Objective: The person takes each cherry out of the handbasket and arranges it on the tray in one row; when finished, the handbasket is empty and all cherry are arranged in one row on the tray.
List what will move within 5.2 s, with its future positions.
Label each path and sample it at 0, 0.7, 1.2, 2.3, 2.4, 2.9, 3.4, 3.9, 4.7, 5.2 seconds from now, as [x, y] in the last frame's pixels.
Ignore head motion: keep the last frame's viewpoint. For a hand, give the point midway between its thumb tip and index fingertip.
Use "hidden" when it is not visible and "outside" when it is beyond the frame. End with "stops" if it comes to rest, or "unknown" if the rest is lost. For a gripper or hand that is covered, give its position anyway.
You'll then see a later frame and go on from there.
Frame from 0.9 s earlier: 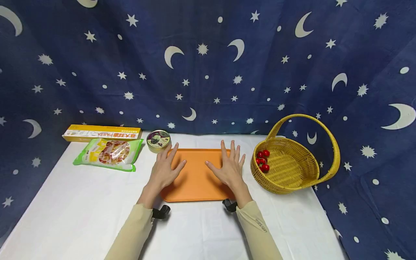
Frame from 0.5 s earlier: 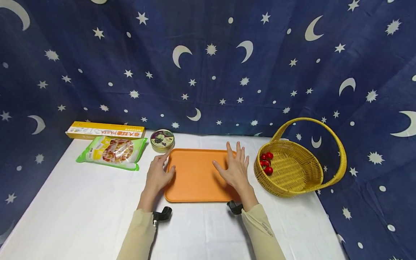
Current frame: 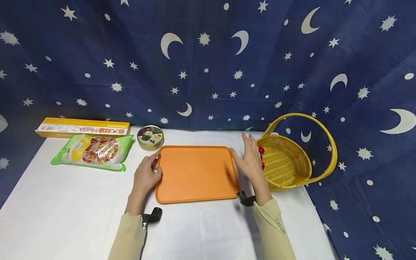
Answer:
red cherry: [261, 150] [261, 150] [260, 150] [218, 143] [208, 147] [180, 156] [173, 157] stops
right hand: [239, 141] [267, 149] [264, 149] [218, 144] [208, 148] [179, 158] [171, 158] [176, 153] [239, 140] [268, 148]

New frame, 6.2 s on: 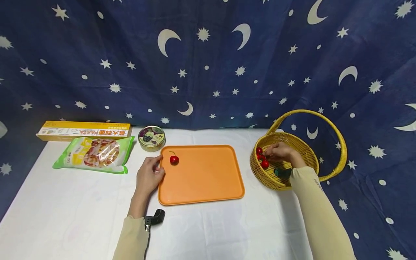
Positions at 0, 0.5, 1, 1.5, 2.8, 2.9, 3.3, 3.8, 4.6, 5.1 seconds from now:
dark red cherry: [264, 157] [275, 149] [242, 144] [191, 159] [182, 160] stops
right hand: [267, 155] [275, 148] [242, 143] [191, 156] [185, 156] [185, 156] [186, 156] [186, 157] [217, 142] [269, 147]

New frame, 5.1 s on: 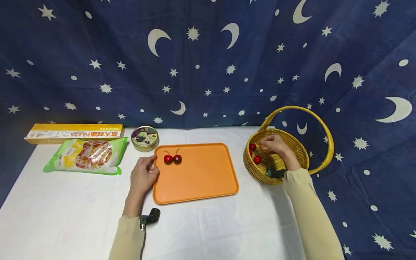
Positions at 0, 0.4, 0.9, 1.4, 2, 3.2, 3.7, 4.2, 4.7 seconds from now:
red cherry: [257, 160] [257, 160] [258, 161] [264, 150] [217, 149] [186, 158] stops
right hand: [261, 144] [262, 158] [260, 159] [264, 148] [216, 150] [187, 158] [187, 157] [188, 156] [191, 155]

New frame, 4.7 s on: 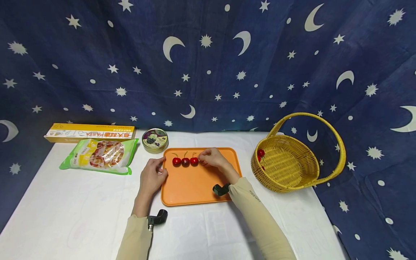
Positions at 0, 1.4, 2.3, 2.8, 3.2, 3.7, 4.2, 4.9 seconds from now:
red cherry: [261, 152] [261, 153] [271, 142] [233, 145] [208, 157] [204, 161] stops
right hand: [199, 158] [263, 152] [271, 138] [235, 143] [209, 155] [206, 158] [206, 159] [226, 149]

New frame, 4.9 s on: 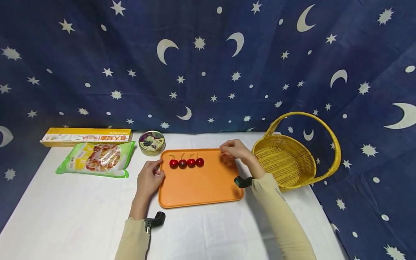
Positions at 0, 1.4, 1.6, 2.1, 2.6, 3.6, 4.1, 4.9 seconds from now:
red cherry: hidden [261, 153] [265, 150] [246, 143] [216, 156] [209, 161] stops
right hand: [223, 150] [263, 151] [267, 149] [246, 144] [216, 155] [210, 158] [216, 155] [268, 160]

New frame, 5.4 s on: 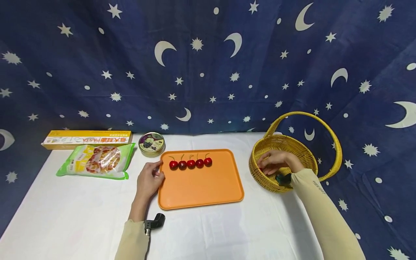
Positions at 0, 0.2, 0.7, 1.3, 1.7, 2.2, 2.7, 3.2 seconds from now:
red cherry: [261, 168] [261, 167] [261, 154] [226, 154] [216, 161] stops
right hand: [261, 167] [259, 166] [261, 151] [228, 155] [219, 160] stops

